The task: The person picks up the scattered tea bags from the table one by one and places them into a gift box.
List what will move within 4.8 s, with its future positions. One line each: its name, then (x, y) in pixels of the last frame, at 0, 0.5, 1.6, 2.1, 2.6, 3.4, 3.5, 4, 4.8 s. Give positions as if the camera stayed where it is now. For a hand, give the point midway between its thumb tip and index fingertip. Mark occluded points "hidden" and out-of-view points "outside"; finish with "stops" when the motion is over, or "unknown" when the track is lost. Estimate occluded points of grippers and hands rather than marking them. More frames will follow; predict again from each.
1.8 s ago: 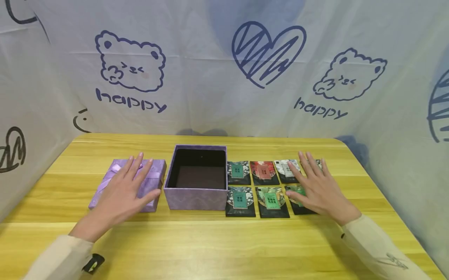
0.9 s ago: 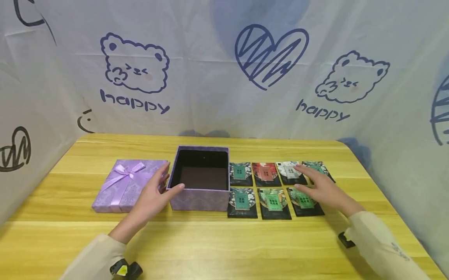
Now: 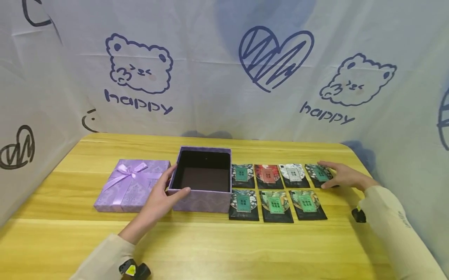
dark tea bag with teal label: (320, 175) (319, 175) (317, 171) (303, 168) (292, 167) (271, 166) (268, 166) (257, 165) (226, 165)
right hand: (311, 173) (314, 175) (310, 169) (298, 165) (287, 164) (267, 163) (265, 163) (253, 163) (224, 162)

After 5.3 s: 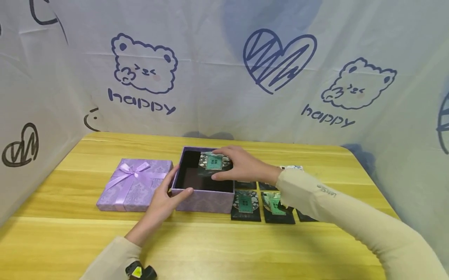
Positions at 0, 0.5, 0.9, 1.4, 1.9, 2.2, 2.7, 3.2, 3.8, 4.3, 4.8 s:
dark tea bag with teal label: (214, 164) (202, 168) (200, 170) (197, 182) stops
right hand: (212, 163) (200, 166) (198, 168) (197, 170) (198, 168) (201, 163) (227, 155) (251, 170) (274, 183) (291, 194) (298, 201)

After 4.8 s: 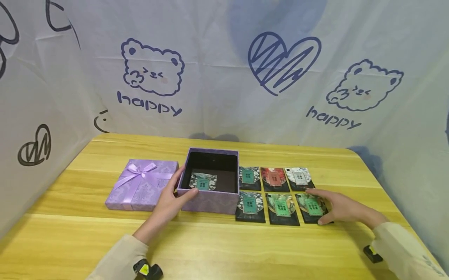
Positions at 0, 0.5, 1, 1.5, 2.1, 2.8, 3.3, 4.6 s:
tea bag with light green label: (313, 208) (312, 205) (312, 207) (310, 202) (299, 194) (287, 185) (278, 178) (252, 161)
right hand: (304, 203) (305, 206) (304, 207) (301, 200) (292, 191) (282, 183) (273, 176) (246, 161)

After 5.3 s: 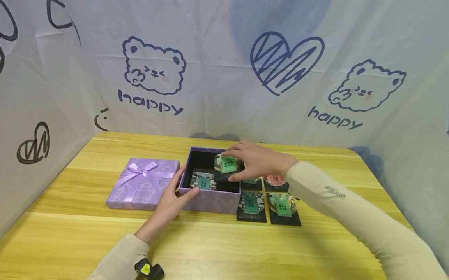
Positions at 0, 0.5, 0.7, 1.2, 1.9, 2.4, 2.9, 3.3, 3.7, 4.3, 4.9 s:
tea bag with light green label: (229, 166) (216, 170) (215, 170) (214, 172) (213, 183) stops
right hand: (223, 165) (212, 169) (211, 169) (210, 172) (212, 168) (231, 155) (258, 155) (276, 160) (286, 168) (296, 180) (297, 180)

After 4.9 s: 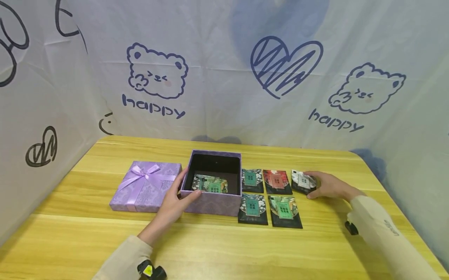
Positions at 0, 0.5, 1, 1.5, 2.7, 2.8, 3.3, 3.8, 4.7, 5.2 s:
white and black tea bag: (304, 182) (304, 179) (300, 176) (293, 179) (261, 167) (258, 166) (245, 162) (233, 161) (219, 167) (218, 173)
right hand: (298, 183) (297, 179) (294, 176) (287, 180) (258, 167) (254, 166) (243, 163) (233, 162) (218, 167) (217, 173)

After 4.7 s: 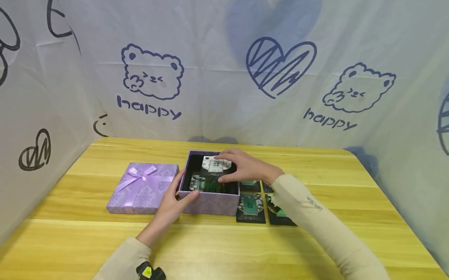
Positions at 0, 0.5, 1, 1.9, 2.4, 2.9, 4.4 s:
white and black tea bag: (216, 167) (215, 173) (216, 183) stops
right hand: (215, 167) (214, 173) (217, 170) (248, 173) (262, 190) (271, 201) (277, 208)

